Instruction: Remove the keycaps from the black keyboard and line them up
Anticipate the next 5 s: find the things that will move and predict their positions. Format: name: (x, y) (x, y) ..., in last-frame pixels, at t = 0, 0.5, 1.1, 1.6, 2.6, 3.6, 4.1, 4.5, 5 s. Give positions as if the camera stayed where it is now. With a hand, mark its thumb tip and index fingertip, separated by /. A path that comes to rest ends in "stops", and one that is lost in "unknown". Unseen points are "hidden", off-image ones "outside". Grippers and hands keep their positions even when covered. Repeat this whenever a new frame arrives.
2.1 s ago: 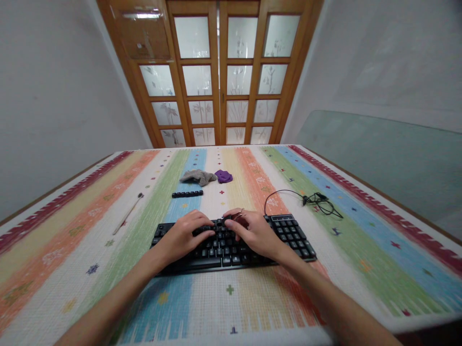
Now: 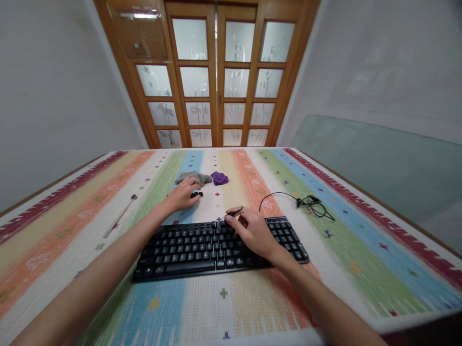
wire keycap puller: (233, 215) (231, 214) (223, 209) (217, 211) (221, 206) (231, 213) (235, 213) (234, 214) (238, 210)
black keycap: hidden hidden hidden hidden (214, 224) (221, 226) (224, 229) (219, 227) (217, 210)
left hand: (198, 196)/(201, 194) (205, 232)/(206, 232) (204, 235)/(208, 234) (204, 235)/(208, 233) (204, 235)/(208, 234) (224, 237)/(221, 221) (225, 236)/(222, 225) (221, 230)/(222, 227) (216, 213)/(217, 211)
right hand: (226, 217)/(228, 221) (226, 216)/(227, 219) (218, 213)/(219, 217) (211, 216)/(214, 219) (215, 200)/(217, 210) (233, 212)/(226, 216) (238, 210)/(229, 215) (236, 212)/(229, 215) (238, 210)/(233, 212)

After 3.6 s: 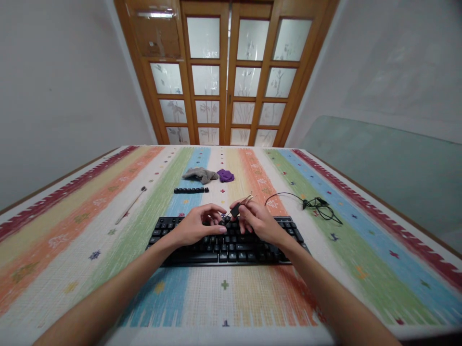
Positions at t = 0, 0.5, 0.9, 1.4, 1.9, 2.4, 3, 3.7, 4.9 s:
black keycap: (226, 219) (228, 222) (223, 220) (223, 204) (207, 188) stops
left hand: (227, 231)/(225, 216) (228, 230)/(226, 220) (225, 224)/(226, 221) (221, 208)/(222, 206) (210, 192)/(210, 191) (209, 191)/(209, 190) (208, 192)/(207, 190) (206, 191)/(206, 191) (210, 219)/(211, 215)
right hand: (238, 207)/(231, 211) (243, 205)/(234, 210) (240, 207)/(233, 211) (243, 206)/(238, 208) (241, 207)/(236, 209) (240, 209)/(237, 214) (239, 210)/(235, 215) (239, 211)/(235, 215) (238, 208)/(241, 218)

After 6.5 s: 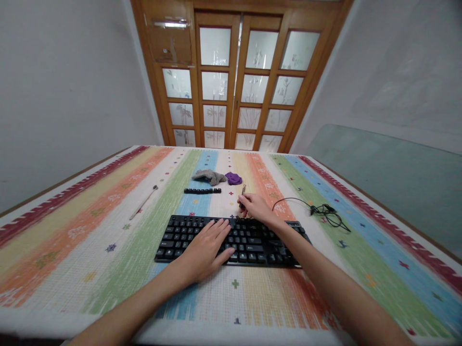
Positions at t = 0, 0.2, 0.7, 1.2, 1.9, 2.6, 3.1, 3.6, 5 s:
wire keycap puller: (242, 201) (245, 203) (253, 206) (257, 207) (261, 206) (261, 208) (261, 208) (260, 209) (258, 211)
black keycap: hidden hidden (245, 217) (248, 211) (234, 193) (225, 188) stops
left hand: (233, 251)/(232, 229) (231, 247)/(232, 228) (244, 226)/(242, 211) (249, 219)/(244, 210) (230, 196)/(233, 198) (222, 191)/(227, 188) (221, 193)/(225, 188) (190, 184)/(198, 177) (184, 192)/(188, 191)
right hand: (239, 197)/(239, 206) (242, 199)/(242, 207) (254, 203)/(249, 205) (260, 204)/(253, 207) (263, 201)/(258, 205) (263, 205)/(257, 207) (262, 205)/(256, 208) stops

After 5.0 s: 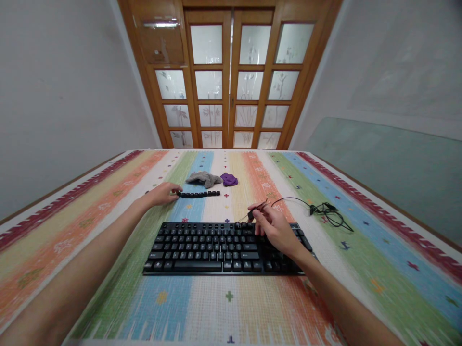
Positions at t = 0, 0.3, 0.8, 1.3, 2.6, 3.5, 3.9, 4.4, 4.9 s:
wire keycap puller: (252, 214) (251, 215) (252, 215) (251, 214) (252, 214) (258, 213) (251, 216) (234, 216) (241, 206)
left hand: (177, 197)/(181, 195) (171, 197)/(176, 196) (171, 197)/(173, 196) (171, 198)/(173, 197) (183, 198)/(182, 196) (219, 234)/(223, 225) (228, 261)/(231, 242) stops
right hand: (253, 210)/(249, 213) (253, 211)/(249, 214) (253, 211)/(249, 214) (253, 211)/(249, 214) (253, 211)/(248, 213) (254, 211)/(255, 217) (248, 213)/(250, 221) (231, 222)/(231, 224) (236, 202)/(241, 213)

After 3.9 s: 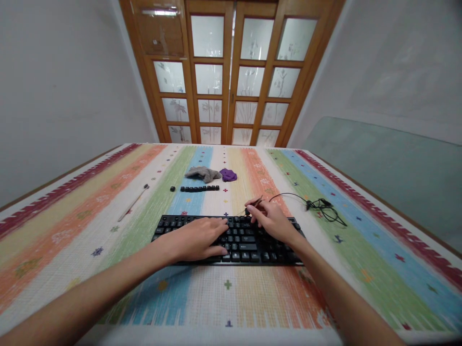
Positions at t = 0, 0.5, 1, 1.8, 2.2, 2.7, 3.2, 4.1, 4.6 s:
wire keycap puller: (250, 210) (233, 209) (240, 200) (249, 205) (253, 208) (259, 205) (259, 208) (256, 209) (254, 208)
black keycap: hidden hidden hidden (245, 221) (245, 221) (228, 190) (222, 188) stops
left hand: (227, 252)/(230, 235) (228, 252)/(231, 236) (227, 252)/(231, 235) (246, 225)/(242, 212) (242, 226)/(241, 224) (227, 194)/(228, 192) (222, 189)/(221, 189) (222, 193)/(223, 190) (230, 226)/(233, 227)
right hand: (247, 207)/(248, 214) (230, 215)/(230, 217) (235, 197)/(239, 207) (249, 201)/(245, 206) (253, 204)/(249, 209) (260, 200)/(255, 206) (258, 206)/(255, 211) (254, 209)/(251, 211) (252, 207)/(250, 210)

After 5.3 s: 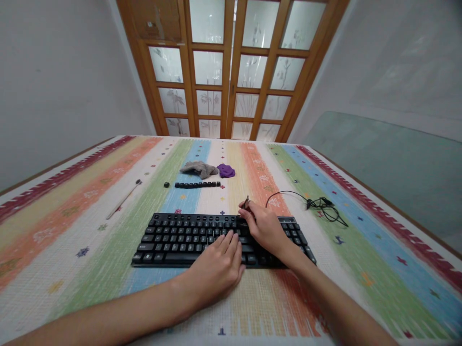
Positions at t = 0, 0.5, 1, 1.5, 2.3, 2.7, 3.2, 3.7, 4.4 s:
wire keycap puller: (245, 205) (250, 202) (252, 202) (256, 204) (258, 203) (258, 202) (259, 202) (258, 205) (249, 209)
black keycap: hidden (241, 218) (240, 215) (245, 210) (225, 183) stops
left hand: (245, 267)/(243, 246) (244, 268)/(242, 246) (241, 223)/(239, 211) (242, 212)/(240, 212) (223, 184)/(223, 184) (222, 184)/(221, 184) (221, 185)/(221, 185) (220, 184)/(221, 183) (250, 246)/(246, 227)
right hand: (242, 210)/(238, 212) (246, 196)/(247, 208) (253, 198)/(247, 201) (256, 200)/(251, 203) (257, 201)/(253, 203) (256, 201)/(252, 204) (257, 201)/(253, 203) (256, 203)/(253, 207) (246, 215)/(243, 216)

